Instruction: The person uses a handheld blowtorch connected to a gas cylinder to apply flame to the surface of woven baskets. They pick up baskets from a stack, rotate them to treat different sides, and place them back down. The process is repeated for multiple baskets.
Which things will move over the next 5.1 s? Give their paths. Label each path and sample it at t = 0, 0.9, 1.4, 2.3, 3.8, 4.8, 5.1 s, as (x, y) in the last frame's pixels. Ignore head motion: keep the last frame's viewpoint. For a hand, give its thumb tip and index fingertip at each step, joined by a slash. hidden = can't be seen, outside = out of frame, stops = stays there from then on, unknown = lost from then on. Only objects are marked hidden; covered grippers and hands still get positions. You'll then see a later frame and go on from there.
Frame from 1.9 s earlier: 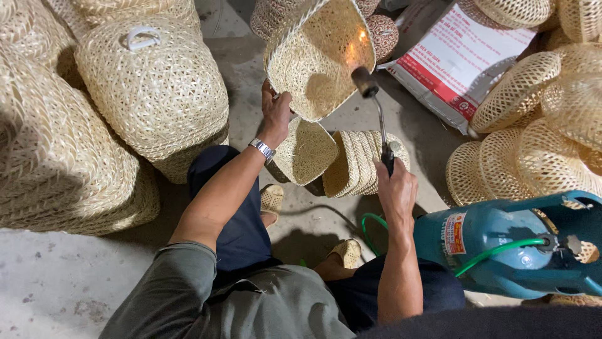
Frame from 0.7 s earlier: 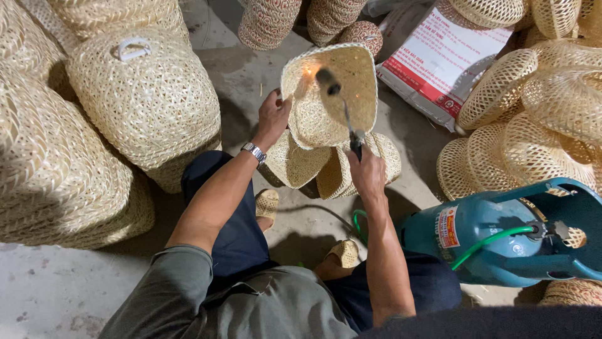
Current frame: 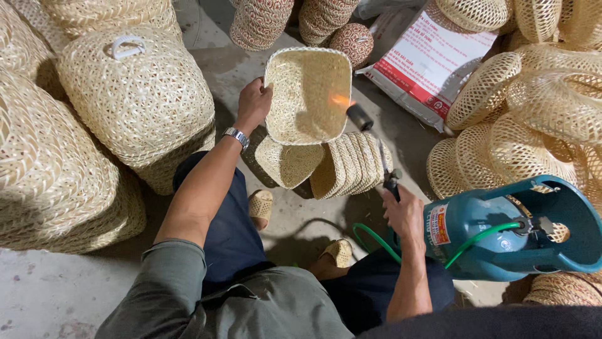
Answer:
handheld gas blowtorch: (381, 153) (397, 160) (383, 148) (373, 154) (407, 151) (408, 139) (420, 141)
square woven basket with white loop handle: (309, 96) (299, 104) (289, 109) (283, 60) hidden (125, 64) (125, 64)
left hand: (270, 85)/(268, 85) (283, 82)/(288, 69) (308, 86)/(300, 73) (236, 75)/(246, 72) unknown
right hand: (382, 190)/(384, 195) (401, 199)/(400, 211) (395, 188)/(396, 201) (394, 196)/(395, 208) (404, 191)/(402, 202) (400, 180)/(398, 189) (407, 180)/(404, 187)

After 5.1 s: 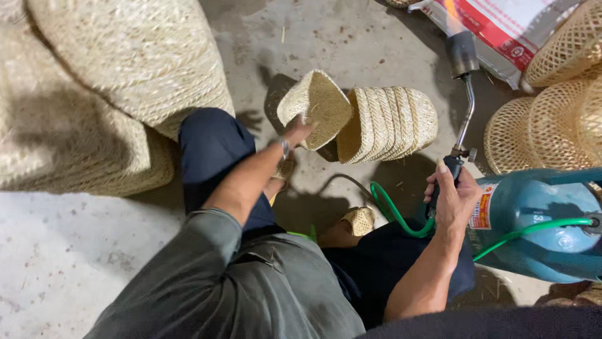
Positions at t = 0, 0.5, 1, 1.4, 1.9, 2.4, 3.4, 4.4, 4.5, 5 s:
handheld gas blowtorch: (468, 115) (473, 104) (403, 113) (398, 113) (407, 97) (405, 97) (354, 115) (468, 75) (461, 78) (447, 117)
square woven basket with white loop handle: (315, 108) (314, 100) (311, 63) (318, 39) (328, 62) (331, 71) (320, 65) (367, 119) (364, 126) (361, 82)
left hand: (321, 124)/(311, 117) (311, 126)/(310, 129) (294, 97)/(292, 99) (284, 70)/(281, 57) (288, 80)/(292, 67) (294, 85)/(289, 74) (296, 102)/(295, 92) (299, 84)/(296, 71) (315, 77)/(311, 70) (306, 79)/(310, 75)
right hand: (443, 163)/(438, 171) (442, 154)/(437, 164) (399, 156)/(400, 167) (394, 160)/(397, 165) (396, 146)/(403, 157) (391, 145)/(397, 155) (358, 150)/(369, 150) (422, 129)/(432, 137) (419, 133)/(428, 139) (427, 163)/(428, 159)

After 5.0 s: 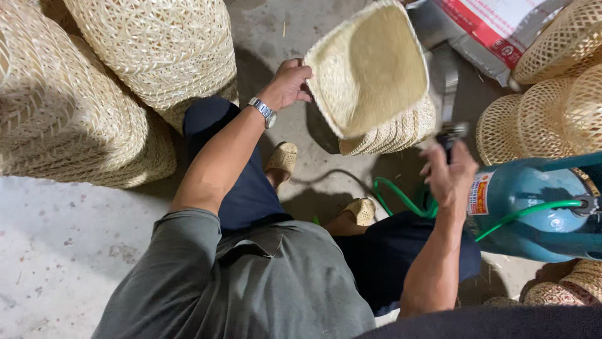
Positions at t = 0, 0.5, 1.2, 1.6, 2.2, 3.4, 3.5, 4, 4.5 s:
handheld gas blowtorch: (449, 104) (390, 91) (376, 110) (416, 89) (410, 83) (411, 78) (405, 71) (380, 72) (368, 105)
square woven basket with white loop handle: (369, 71) (353, 42) (345, 31) (344, 30) (340, 43) (333, 42) (342, 48) (363, 62) (363, 59)
left hand: (312, 73)/(315, 70) (300, 75)/(296, 57) (299, 76)/(291, 58) (299, 79)/(290, 61) (302, 88)/(301, 72) (304, 87)/(289, 70) (305, 90)/(298, 74) (317, 93)/(318, 92) (317, 92)/(318, 87)
right hand: (431, 147)/(431, 144) (387, 137)/(399, 136) (384, 148)/(399, 149) (405, 139)/(416, 144) (407, 132)/(420, 133) (404, 124)/(420, 126) (401, 118)/(415, 118) (382, 114)/(394, 110) (384, 135)/(397, 134)

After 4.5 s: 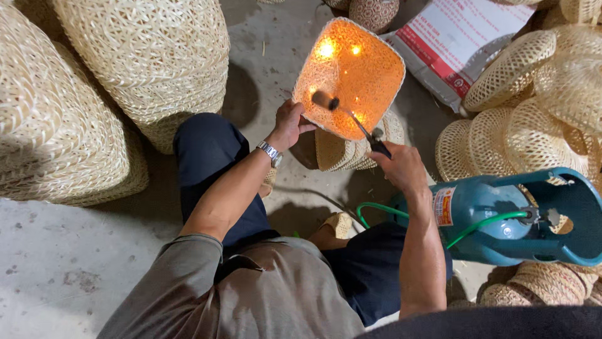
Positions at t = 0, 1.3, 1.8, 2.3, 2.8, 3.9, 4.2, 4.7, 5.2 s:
handheld gas blowtorch: (356, 122) (380, 118) (363, 125) (386, 119) (359, 136) (451, 131) (449, 132) (444, 135) (429, 139)
square woven basket with white loop handle: (349, 78) (347, 80) (335, 81) (334, 76) (338, 71) (284, 131) (266, 129) (262, 130) (284, 122)
left hand: (304, 106)/(305, 102) (299, 102)/(301, 97) (294, 101)/(284, 59) (294, 94)/(293, 52) (291, 94)/(297, 58) (263, 152)/(264, 146) (255, 160)/(256, 156) (258, 174)/(254, 166) (273, 106)/(277, 99)
right hand: (370, 150)/(381, 151) (380, 152)/(395, 156) (373, 157)/(387, 156) (387, 154)/(401, 155) (377, 163)/(386, 165) (436, 173)/(431, 181) (435, 176)/(429, 184) (431, 177)/(426, 185) (421, 180)/(417, 188)

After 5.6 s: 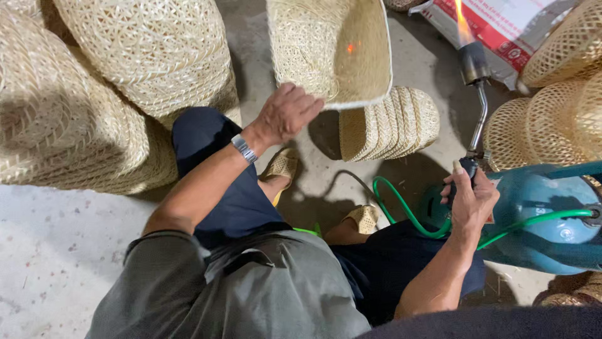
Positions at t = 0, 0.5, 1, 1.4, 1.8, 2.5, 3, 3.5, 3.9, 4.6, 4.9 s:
handheld gas blowtorch: (483, 115) (507, 119) (520, 116) (455, 107) (453, 109) (440, 118) (418, 118) (388, 120) (403, 104) (476, 91) (481, 95)
square woven basket with white loop handle: (329, 47) (346, 43) (300, 29) (324, 27) (329, 32) (316, 15) (319, 15) (315, 9) (337, 20) (334, 55) (326, 39)
left hand: (312, 109)/(322, 98) (307, 105)/(316, 98) (262, 51)/(267, 41) (271, 38)/(276, 50) (262, 27)/(268, 39) (259, 34)/(274, 24) (265, 30)/(281, 22) (278, 28)/(290, 20) (294, 44)/(300, 62) (265, 48)/(283, 50) (277, 66)/(292, 57)
right hand: (459, 164)/(454, 172) (474, 166)/(467, 175) (478, 162)/(468, 173) (446, 164)/(442, 173) (457, 168)/(452, 172) (442, 172)/(444, 180) (427, 172)/(431, 172) (402, 168)/(408, 163) (412, 162)/(421, 154) (493, 153)/(492, 167) (492, 158)/(490, 171)

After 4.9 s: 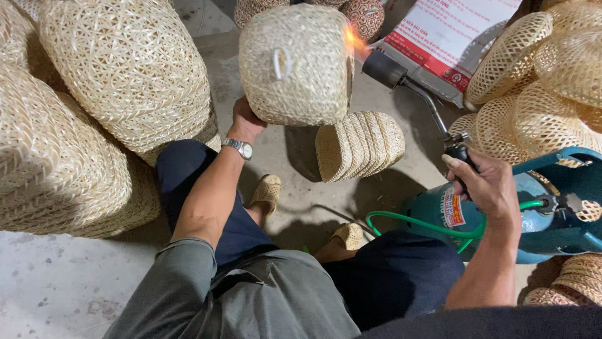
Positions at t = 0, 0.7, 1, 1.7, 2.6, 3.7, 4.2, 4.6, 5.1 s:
handheld gas blowtorch: (433, 105) (378, 124) (401, 116) (380, 94) (371, 129) (411, 123) (400, 126) (402, 126) (411, 127)
square woven basket with white loop handle: (295, 66) (288, 51) (291, 51) (299, 62) (296, 54) (102, 53) (104, 49) (106, 46) (107, 42)
left hand: (252, 92)/(266, 83) (250, 86)/(260, 78) (236, 72)/(246, 76) (264, 73)/(267, 85) (257, 72)/(265, 73) (99, 20)/outside unknown
right hand: (450, 158)/(450, 170) (400, 173)/(402, 178) (420, 161)/(423, 170) (402, 143)/(404, 138) (402, 170)/(403, 175) (414, 171)/(412, 184) (408, 176)/(407, 186) (409, 175)/(408, 184) (415, 175)/(414, 186)

